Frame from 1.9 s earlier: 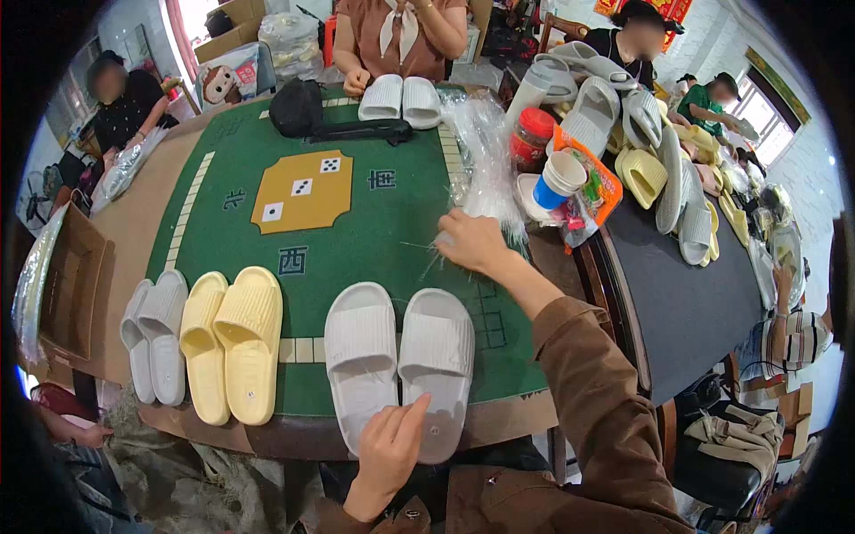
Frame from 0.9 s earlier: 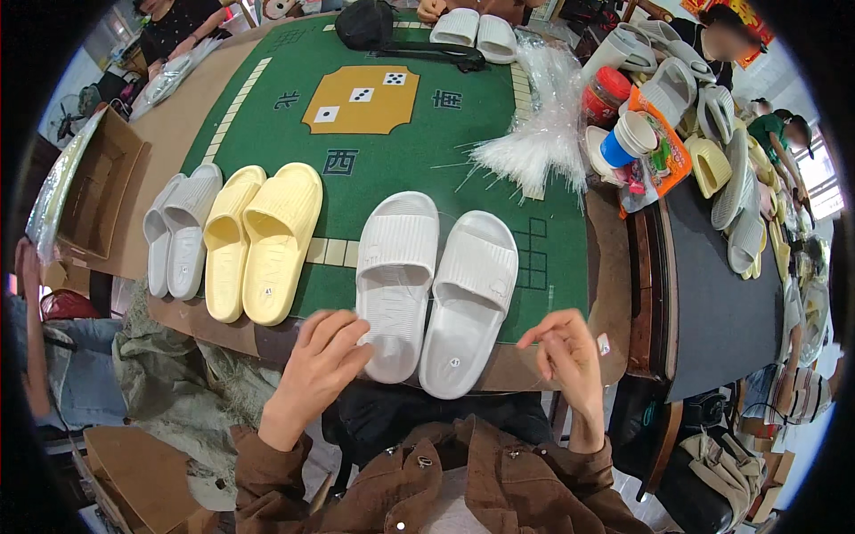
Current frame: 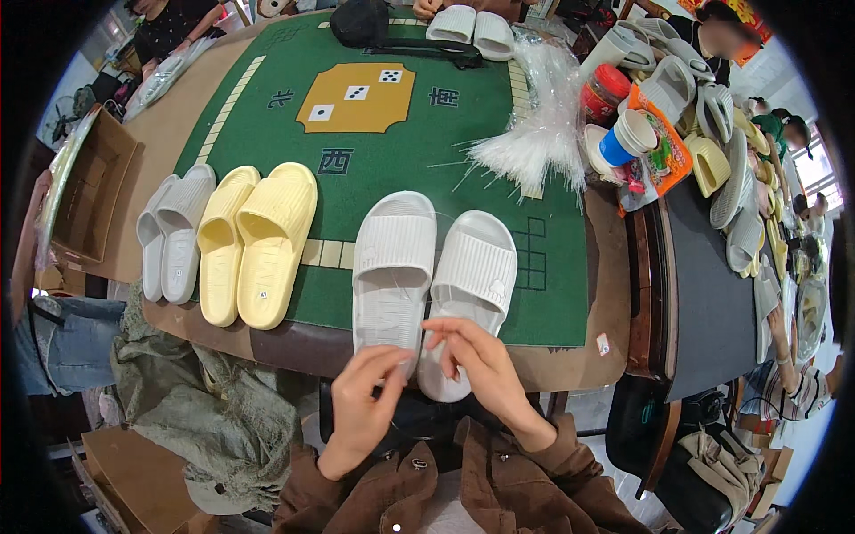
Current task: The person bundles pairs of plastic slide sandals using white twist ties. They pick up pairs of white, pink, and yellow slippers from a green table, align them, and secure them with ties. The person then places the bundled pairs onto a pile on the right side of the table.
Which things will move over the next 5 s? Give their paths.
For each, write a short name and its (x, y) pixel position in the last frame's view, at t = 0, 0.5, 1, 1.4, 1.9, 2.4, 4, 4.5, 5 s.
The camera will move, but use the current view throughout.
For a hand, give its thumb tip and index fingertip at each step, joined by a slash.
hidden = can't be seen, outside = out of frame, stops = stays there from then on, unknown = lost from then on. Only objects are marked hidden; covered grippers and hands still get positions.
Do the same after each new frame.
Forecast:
pair of light gray slide sandals: (433, 286) (433, 286) (433, 286) (433, 286) (434, 282) (433, 284) (436, 302) stops
thin white plastic tie: (418, 350) hidden hidden hidden hidden hidden (446, 233) (460, 226) (470, 225)
left hand: (398, 370)/(406, 352) (446, 346)/(397, 277) (441, 320)/(409, 264) (444, 325)/(413, 270) (440, 294)/(416, 272) (446, 285)/(425, 271) (447, 314)/(431, 308) (443, 314)/(430, 296) (440, 314)/(423, 311)
right hand: (447, 341)/(428, 329) (461, 311)/(456, 280) (467, 303)/(456, 278) (468, 302)/(455, 278) (458, 356)/(444, 333) (498, 230)/(484, 221) (458, 231)/(452, 223) (477, 220)/(476, 213) (526, 193)/(521, 194)

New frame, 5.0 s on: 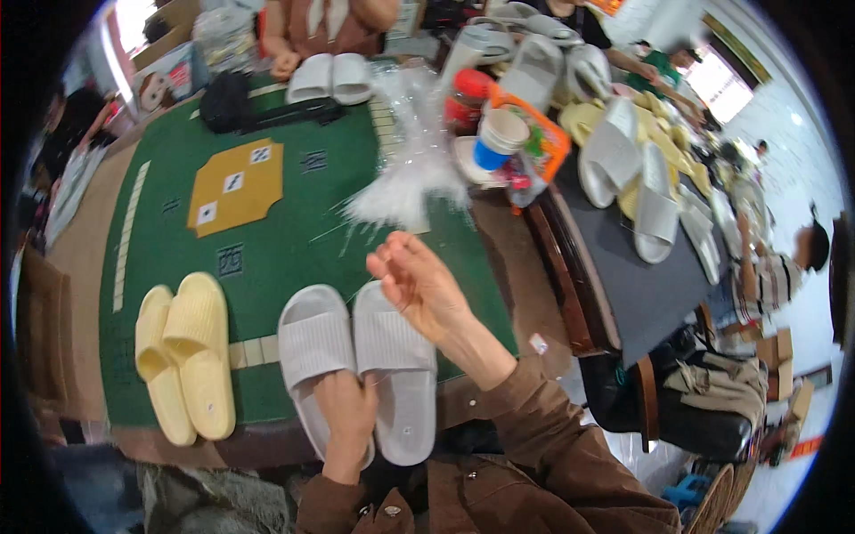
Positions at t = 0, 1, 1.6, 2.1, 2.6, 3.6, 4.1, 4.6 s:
pair of light gray slide sandals: (358, 367) (367, 364) (358, 373) (243, 371) (161, 357) stops
pair of light gray slide sandals: (632, 180) (632, 180) (621, 168) (633, 187) (509, 371) (356, 368) (375, 369) (365, 368)
left hand: (369, 375)/(353, 376) (388, 422)/(355, 382) (398, 410)/(377, 378) (255, 402)/(246, 373) (169, 386)/(154, 358) (303, 404)/(293, 357) (318, 398)/(309, 352) (427, 458)/(438, 439)
right hand: (396, 244)/(392, 245) (655, 202)/(667, 179) (639, 173)/(641, 139) (649, 190)/(650, 181) (558, 351)/(540, 344) (422, 334)/(408, 290) (464, 345)/(457, 322) (492, 403)/(492, 391)

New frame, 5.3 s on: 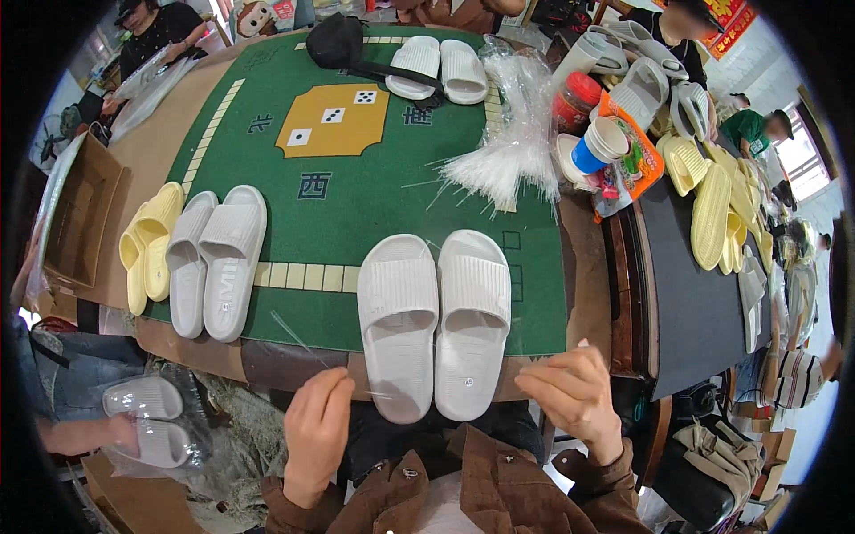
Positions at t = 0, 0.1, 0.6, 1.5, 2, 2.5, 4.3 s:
thin white plastic tie: (434, 400) (434, 443) (432, 358) hidden hidden hidden (428, 225)
left hand: (351, 397)/(352, 385) (376, 417)/(378, 406) (418, 384)/(418, 362) (454, 372)/(421, 311) (446, 345)/(422, 316) (447, 335)/(427, 325) (430, 228)/(428, 218)
right hand: (533, 395)/(523, 382) (518, 399)/(507, 387) (476, 356)/(478, 328) (455, 338)/(464, 312) (455, 335)/(459, 312) (496, 337)/(488, 317) (440, 217)/(432, 204)

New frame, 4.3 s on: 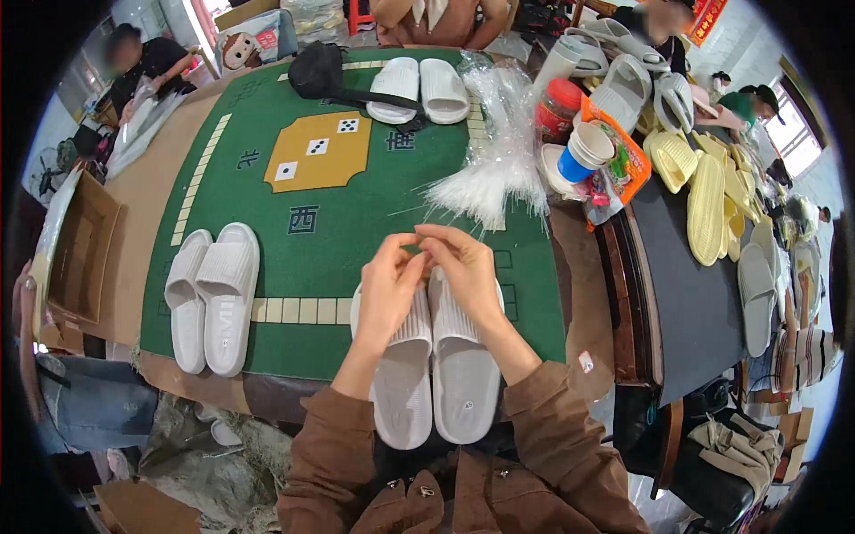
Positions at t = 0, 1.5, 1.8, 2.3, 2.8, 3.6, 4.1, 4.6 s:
left hand: (420, 254)/(418, 243) (406, 257)/(407, 255) (408, 259)/(408, 256) (408, 259)/(408, 256) (408, 258)/(407, 257) (411, 260)/(411, 257) (408, 260)/(409, 258) (396, 259)/(400, 262)
right hand: (429, 242)/(420, 229) (428, 250)/(422, 244) (427, 250)/(423, 244) (425, 252)/(427, 247) (432, 247)/(434, 237) (429, 249)/(423, 246) (422, 253)/(418, 249) (412, 259)/(413, 253)

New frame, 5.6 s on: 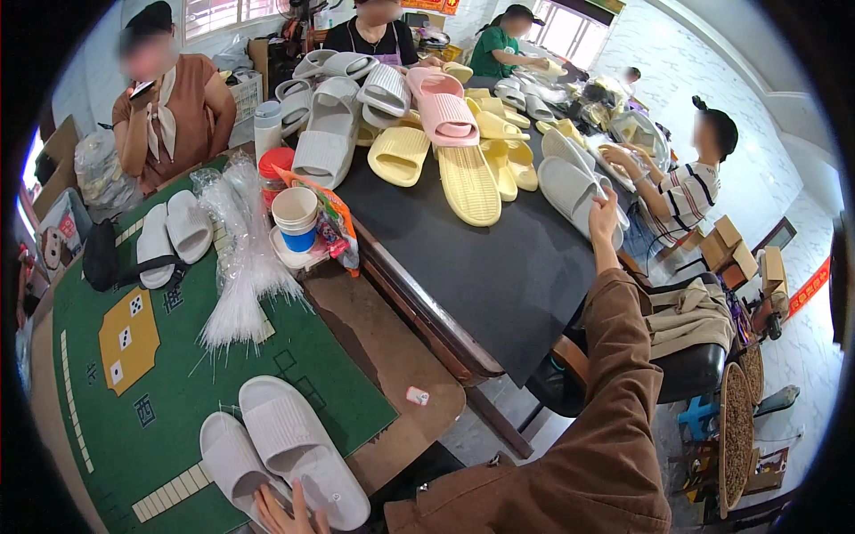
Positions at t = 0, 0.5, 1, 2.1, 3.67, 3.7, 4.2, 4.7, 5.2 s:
pair of light gray slide sandals: (278, 451) (278, 456) (246, 474) (113, 515) stops
pair of white slide sandals: (577, 187) (563, 226) (520, 280) (451, 401) (277, 473) (277, 471) (274, 472) (274, 471) (267, 478)
left hand: (317, 506)/(293, 484) (305, 497)/(286, 474) (270, 510)/(249, 488) unknown
right hand: (593, 205)/(601, 188) (587, 239)/(581, 227) (540, 299)/(533, 278) (516, 378)/(499, 359) (308, 451)/(270, 422) (307, 450)/(270, 421) (305, 455)/(268, 421) (303, 451)/(259, 424) (298, 472)/(261, 427)

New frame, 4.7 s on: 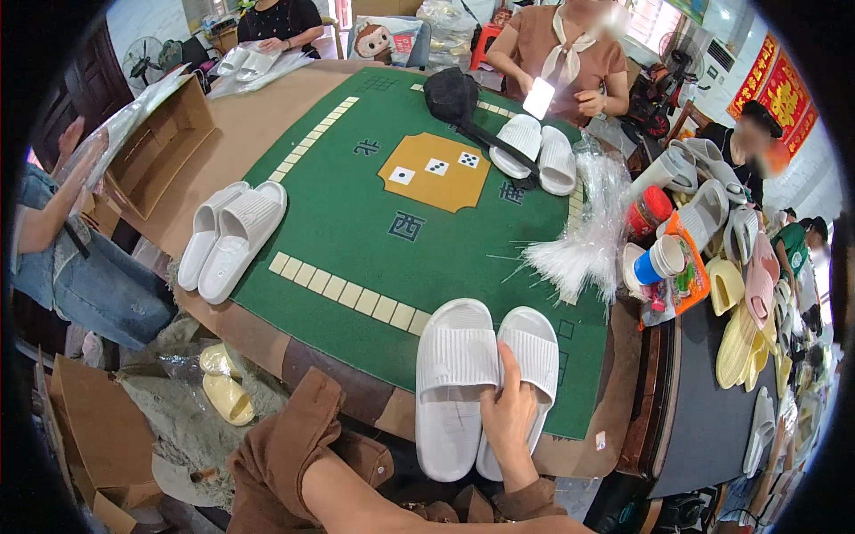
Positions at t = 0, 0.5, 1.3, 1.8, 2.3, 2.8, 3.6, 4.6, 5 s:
pair of white slide sandals: (485, 384) (480, 385) (472, 359) (349, 221) (372, 221) (331, 161) (313, 157) stops
pair of white slide sandals: (759, 429) (759, 429) (759, 429) (759, 429) (759, 429) (759, 429) (755, 433) (507, 393) (484, 373)
right hand: (495, 389)/(506, 343) (480, 398)/(507, 348) (731, 413)/(733, 405) (733, 392)/(733, 384) (728, 404)/(728, 396) (735, 423)/(735, 415) (744, 441)/(740, 441) (552, 415)/(567, 377) (520, 397)/(555, 364)

